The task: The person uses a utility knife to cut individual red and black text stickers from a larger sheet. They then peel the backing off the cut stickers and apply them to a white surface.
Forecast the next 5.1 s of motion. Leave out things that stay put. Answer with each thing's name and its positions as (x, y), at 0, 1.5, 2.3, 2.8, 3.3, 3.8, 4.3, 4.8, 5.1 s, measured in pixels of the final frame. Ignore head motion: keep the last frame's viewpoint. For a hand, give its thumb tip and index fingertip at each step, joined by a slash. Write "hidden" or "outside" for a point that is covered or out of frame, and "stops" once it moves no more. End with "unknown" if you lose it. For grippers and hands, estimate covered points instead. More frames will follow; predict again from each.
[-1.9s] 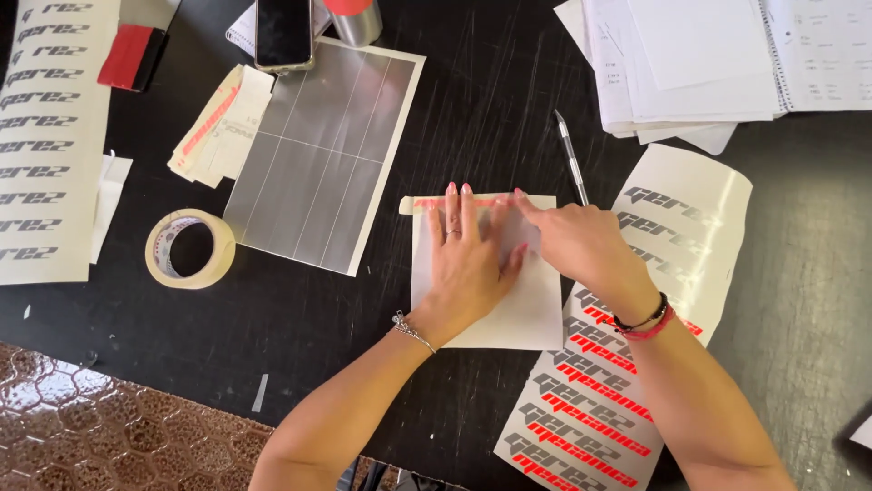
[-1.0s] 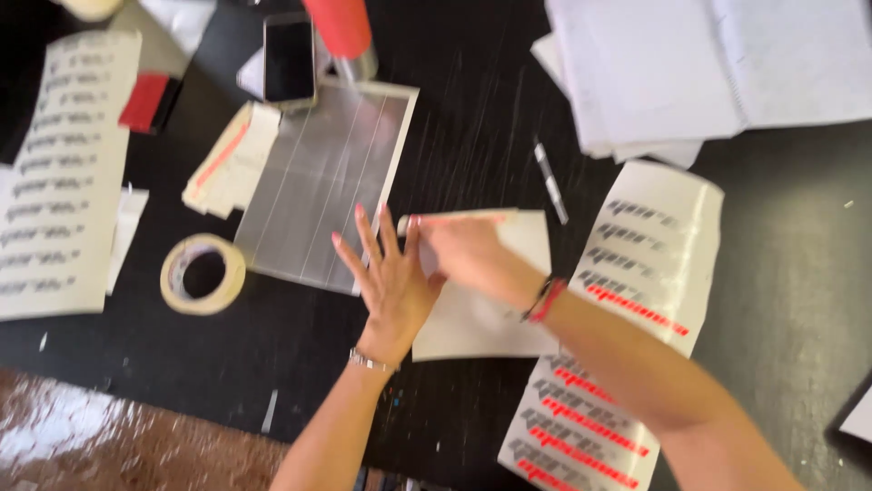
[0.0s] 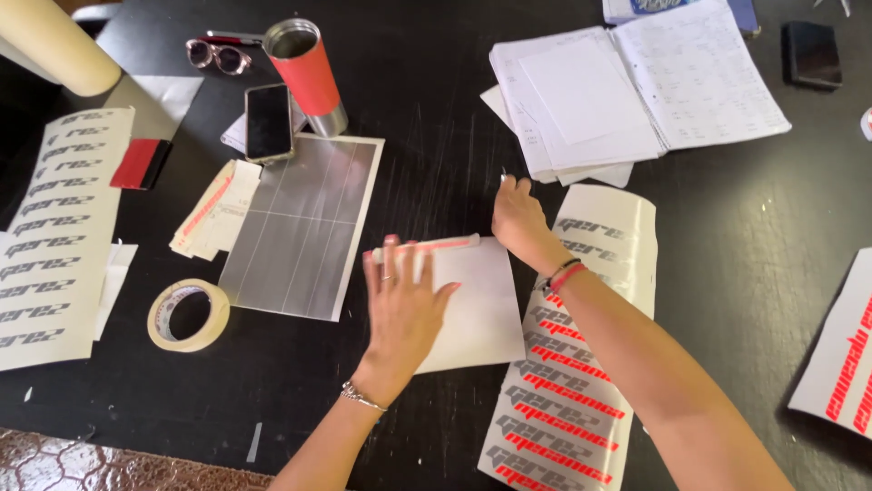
silver craft knife: hidden (661, 377) (635, 375) (634, 373) (632, 371) (636, 373) (630, 374) stops
white square backing paper: (455, 304) (456, 284) stops
left hand: (463, 283)/(428, 253) (592, 368)/(587, 293) stops
right hand: (499, 215)/(509, 196) (652, 381)/(646, 356) (634, 382)/(627, 363) (635, 385)/(627, 358) (630, 382)/(628, 359) (635, 381)/(630, 359) (630, 385)/(626, 365) stops

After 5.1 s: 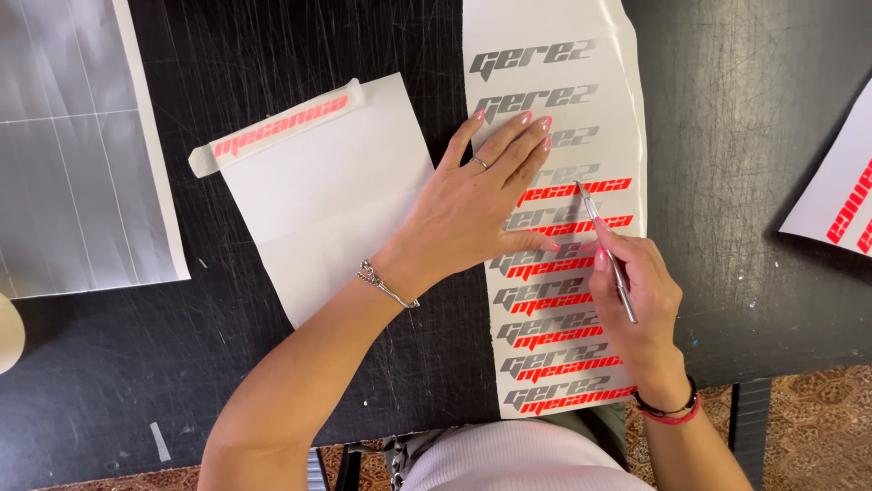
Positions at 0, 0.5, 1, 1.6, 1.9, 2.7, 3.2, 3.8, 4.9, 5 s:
silver craft knife: (606, 251) (605, 251) (609, 251) (610, 254) (612, 251) (655, 238) (639, 201) (631, 204) (778, 196) (776, 195)
left hand: (561, 246)/(546, 136) (561, 247)/(545, 136) (557, 245)/(545, 137) (561, 247)/(546, 137) (560, 246)/(560, 154) (566, 228)/(565, 116) (556, 245)/(554, 143) (473, 106)/(475, 56) (525, 166)/(535, 142) (520, 158)/(531, 138)
right hand: (604, 258)/(598, 229) (603, 258)/(598, 230) (606, 258)/(601, 229) (607, 259)/(600, 233) (607, 256)/(603, 228) (652, 243)/(660, 211) (614, 212)/(599, 192) (608, 218)/(595, 213) (796, 193)/(780, 186) (796, 193)/(778, 184)

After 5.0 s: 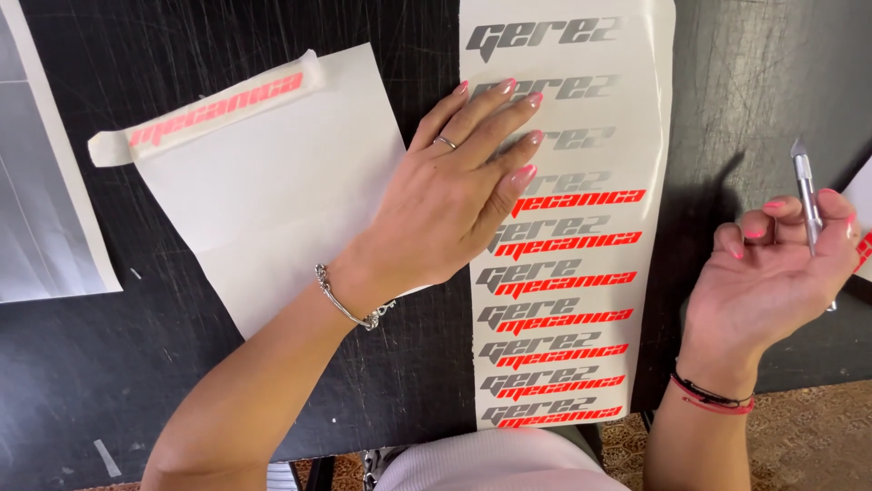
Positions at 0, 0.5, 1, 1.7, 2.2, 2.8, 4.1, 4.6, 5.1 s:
silver craft knife: (812, 222) (804, 220) (751, 200) (725, 210) stops
white square backing paper: (279, 188) (279, 188) (287, 230) (299, 230) (316, 239) stops
transfer tape strip with red 'mecanica' lettering: (213, 110) (213, 110) (191, 129) (236, 108) (247, 123) (250, 118) stops
left hand: (523, 173)/(538, 141) (506, 165)/(535, 128) (394, 273)/(311, 167) (104, 137)/(60, 162) (152, 174)/(134, 182) (131, 178)/(133, 184) (163, 177)/(138, 177) (150, 175)/(142, 172) (168, 176)/(144, 172)
right hand: (838, 225)/(817, 209) (801, 212)/(804, 212) (696, 218)/(743, 175) (566, 256)/(531, 231) (223, 201)/(206, 195) (225, 200)/(202, 195) (350, 140)/(319, 134) (172, 198)/(198, 188) (371, 130)/(350, 125)

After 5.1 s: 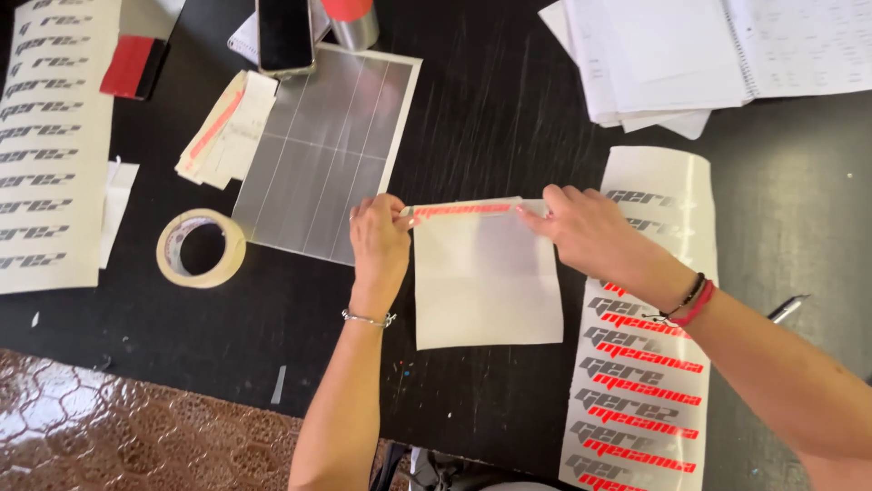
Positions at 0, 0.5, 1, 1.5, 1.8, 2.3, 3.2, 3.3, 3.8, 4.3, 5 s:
right hand: (547, 219)/(531, 217) (469, 255)/(445, 228) (474, 258)/(441, 228) (456, 236)/(428, 223) (457, 237)/(433, 227) (451, 235)/(428, 225) (459, 240)/(436, 224) (460, 243)/(437, 224) (465, 241)/(451, 227) (469, 244)/(442, 225) (477, 241)/(455, 226)

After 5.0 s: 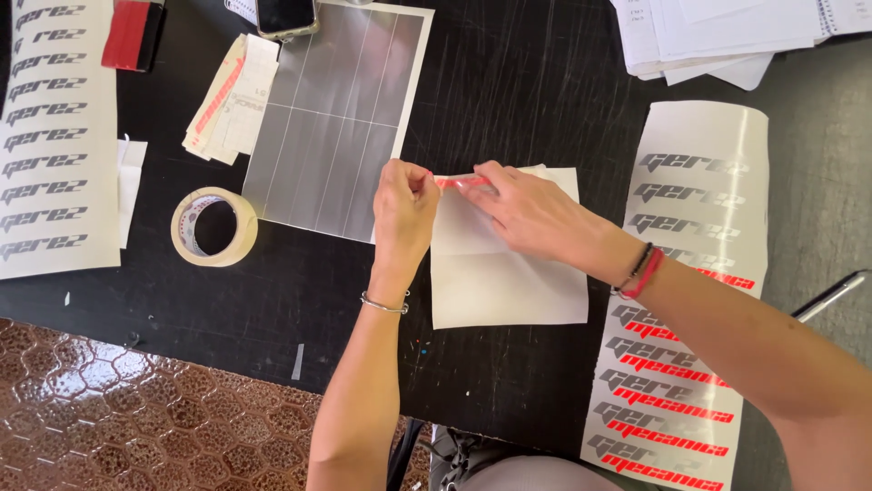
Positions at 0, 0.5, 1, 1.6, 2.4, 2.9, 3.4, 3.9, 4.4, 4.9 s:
transfer tape strip with red 'mecanica' lettering: (484, 177) (484, 177) (485, 177) (488, 177) (482, 179) (492, 176) (496, 176) (503, 177) (501, 174) (486, 179)
left hand: (424, 182)/(422, 185) (422, 176)/(417, 180) (421, 173)/(417, 177) (433, 171)/(433, 172) (438, 188)/(423, 175) (464, 185)/(446, 170) (468, 181)/(450, 168) (480, 183)/(462, 169) (468, 181)/(452, 165) (444, 194)/(424, 175)
right hand: (498, 212)/(474, 197) (501, 214)/(480, 190) (513, 217)/(496, 191) (522, 217)/(525, 184) (524, 220)/(509, 189) (523, 215)/(515, 188) (528, 218)/(523, 185) (527, 218)/(529, 187) (535, 216)/(539, 186) (546, 184)/(542, 160)

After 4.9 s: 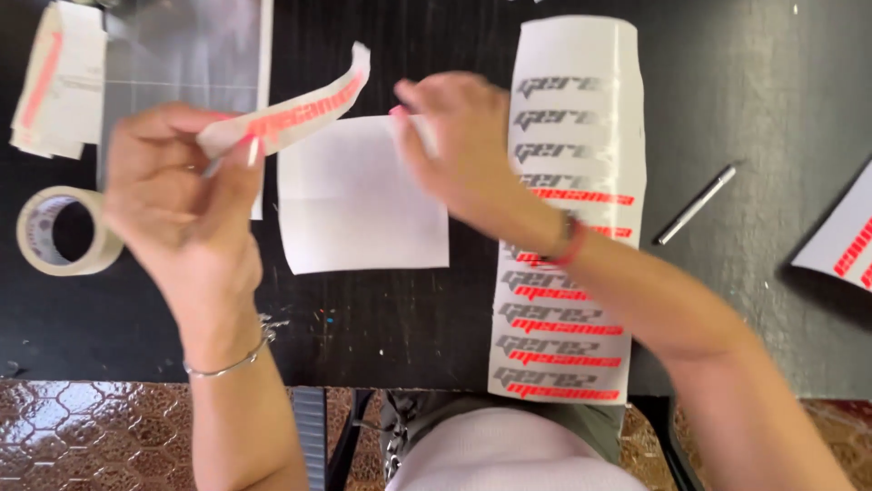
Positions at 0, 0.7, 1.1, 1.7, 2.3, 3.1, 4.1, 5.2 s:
transfer tape strip with red 'mecanica' lettering: (300, 116) (601, 156) (586, 185) (583, 143) (571, 170) (569, 162) (560, 170) (561, 168)
left hand: (257, 141)/(213, 120) (542, 168)/(534, 148) (569, 197)/(554, 174) (514, 141)/(504, 147) (509, 157)/(502, 169) (516, 142)/(494, 157) (498, 155)/(489, 172) (505, 152)/(496, 158)
right hand: (401, 118)/(397, 93) (590, 251)/(597, 203) (628, 162)/(618, 162) (651, 121)/(655, 140) (628, 157)/(652, 168) (623, 153)/(643, 162) (615, 158)/(632, 167) (613, 162)/(629, 170)

